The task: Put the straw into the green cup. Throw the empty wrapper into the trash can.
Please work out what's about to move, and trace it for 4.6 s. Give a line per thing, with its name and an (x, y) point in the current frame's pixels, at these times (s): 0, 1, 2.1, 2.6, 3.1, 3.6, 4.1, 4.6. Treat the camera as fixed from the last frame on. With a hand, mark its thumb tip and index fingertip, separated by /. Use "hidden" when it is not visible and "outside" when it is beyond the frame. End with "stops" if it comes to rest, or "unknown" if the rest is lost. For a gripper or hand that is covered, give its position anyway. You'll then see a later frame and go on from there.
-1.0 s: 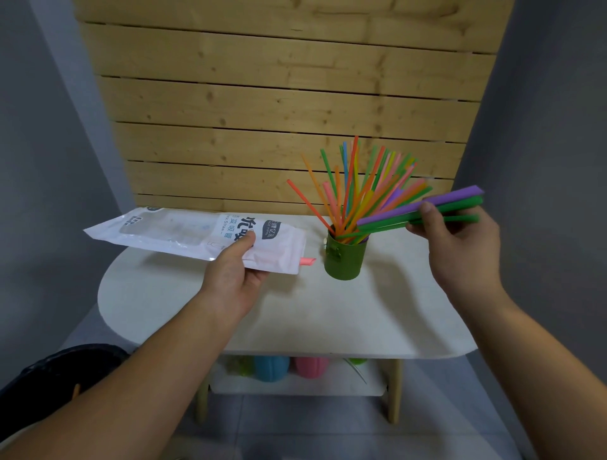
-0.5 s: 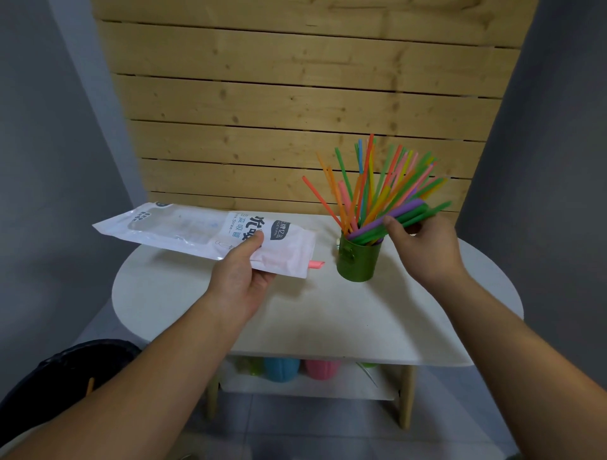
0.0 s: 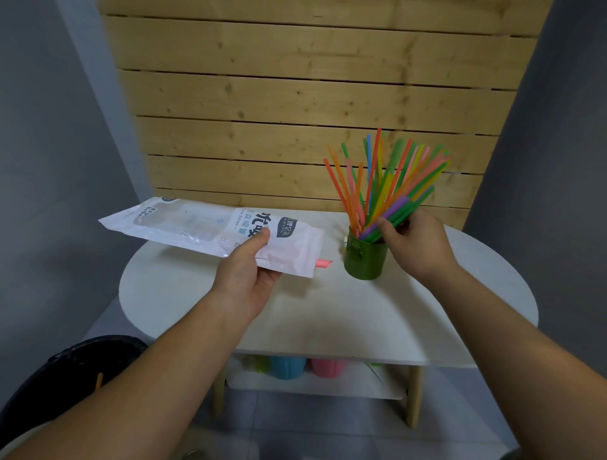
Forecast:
white plastic straw wrapper: (216, 233) (212, 180) (227, 233) (230, 232) (239, 226) (197, 259) (101, 397) (80, 418)
small bunch of pink straws: (322, 264) (337, 280) (407, 221) (392, 222) (385, 225) (385, 225) hidden hidden
left hand: (275, 231)/(271, 221) (295, 223)/(284, 200) (279, 227)/(274, 218) (283, 231)/(278, 221) (288, 235)/(286, 222) (201, 261)/(209, 254) (66, 422)/(83, 411) (42, 450)/(59, 441)
right hand: (379, 218)/(385, 225) (332, 270)/(325, 277) (414, 209)/(414, 218) (381, 226)/(384, 229) (352, 244)/(342, 277) (284, 254)/(272, 265) (151, 344)/(156, 371) (106, 357)/(136, 373)

